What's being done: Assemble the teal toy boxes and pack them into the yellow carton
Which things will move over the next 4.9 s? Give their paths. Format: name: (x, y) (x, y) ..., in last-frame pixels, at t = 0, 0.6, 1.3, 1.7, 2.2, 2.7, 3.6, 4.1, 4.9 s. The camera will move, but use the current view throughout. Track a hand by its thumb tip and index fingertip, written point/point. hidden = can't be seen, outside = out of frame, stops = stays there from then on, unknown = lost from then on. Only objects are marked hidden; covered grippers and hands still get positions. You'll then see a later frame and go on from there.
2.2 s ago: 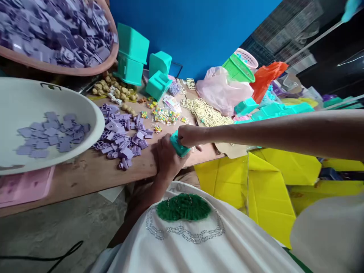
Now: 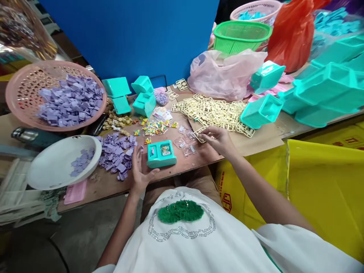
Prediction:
purple plastic door panel: hidden hidden hidden hidden hidden (112, 140) (105, 147) (109, 149) (149, 155)
left hand: (158, 169)/(137, 146) (154, 170)/(140, 156) (157, 172)/(144, 158) (135, 173)/(130, 165) (125, 178)/(122, 172) (110, 173)/(112, 164) (101, 149)/(104, 148) (105, 151)/(111, 151) (155, 167)/(143, 145)
right hand: (198, 135)/(200, 138) (194, 129)/(195, 134) (179, 135)/(179, 140) (128, 132)/(126, 136) (112, 146)/(116, 145) (109, 149)/(109, 142) (95, 153)/(104, 146) (106, 154)/(105, 148) (148, 150)/(144, 147)

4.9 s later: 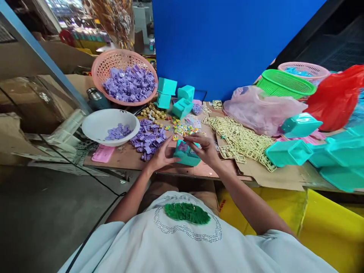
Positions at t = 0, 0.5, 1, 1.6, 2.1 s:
left hand: (179, 159)/(175, 137) (183, 157)/(179, 139) (183, 158)/(178, 140) (181, 156)/(178, 148) (181, 156)/(174, 147)
right hand: (186, 140)/(180, 137) (183, 142)/(180, 139) (183, 144)/(179, 142) (186, 148)/(179, 144) (186, 144)/(178, 147)

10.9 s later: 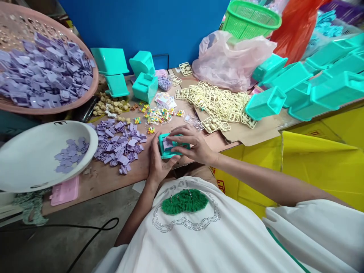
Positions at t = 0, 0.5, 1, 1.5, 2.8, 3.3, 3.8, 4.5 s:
teal toy box: (173, 146) (173, 143) (176, 143) (179, 151) (176, 148) (177, 148) (178, 151) (180, 148)
purple plastic door panel: (167, 143) (168, 143) (168, 144) (172, 156) (170, 147) (171, 147) (171, 147) (172, 144)
left hand: (177, 155)/(159, 133) (179, 154)/(162, 135) (181, 159)/(161, 136) (171, 155)/(167, 146) (163, 147)/(161, 138) (166, 145)/(164, 139) (168, 146)/(166, 141) (183, 156)/(167, 135)
right hand: (171, 152)/(164, 142) (168, 144)/(162, 142) (173, 148)/(175, 123) (175, 157)/(180, 129) (170, 146)/(179, 127) (171, 148)/(179, 131) (172, 148)/(178, 132) (172, 148)/(168, 144)

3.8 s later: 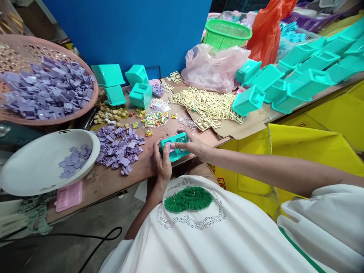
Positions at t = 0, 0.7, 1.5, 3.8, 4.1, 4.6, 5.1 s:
purple plastic door panel: (169, 146) (169, 143) (169, 142) (162, 140) (162, 140) hidden hidden
small purple plastic knob: hidden hidden hidden (159, 81) (155, 125) (151, 131) (156, 134)
left hand: (165, 143)/(164, 140) (180, 153)/(164, 136) (181, 153)/(165, 136) unknown
right hand: (169, 145)/(174, 132) (169, 144)/(165, 142) (170, 146)/(164, 148) (157, 83)/(156, 85) (150, 123)/(155, 125) (149, 129)/(155, 131) (158, 133)/(159, 137)

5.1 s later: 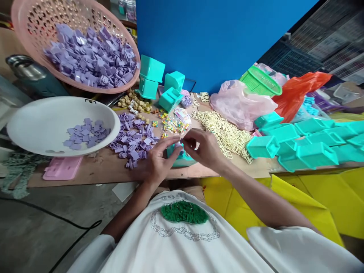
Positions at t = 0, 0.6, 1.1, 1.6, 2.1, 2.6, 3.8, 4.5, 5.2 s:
teal toy box: (181, 155) (183, 154) (182, 154) (180, 153) (181, 153) (180, 158) (196, 155) stops
purple plastic door panel: hidden (179, 150) (179, 150) (178, 149) (177, 149) (181, 168) hidden (183, 166) (183, 166)
cream plastic accessory frame: (219, 149) (219, 149) (219, 149) (219, 149) (219, 149) (219, 149) (226, 142) (216, 153) (225, 150)
left hand: (182, 148)/(180, 140) (190, 159)/(180, 145) stops
right hand: (184, 142)/(183, 146) (185, 147)/(187, 150) (185, 149)/(187, 155) (186, 147)/(187, 151) (180, 150)/(186, 152) (189, 167)/(191, 148) (226, 147)/(216, 142) (220, 129)/(218, 132) (234, 155)/(228, 157)

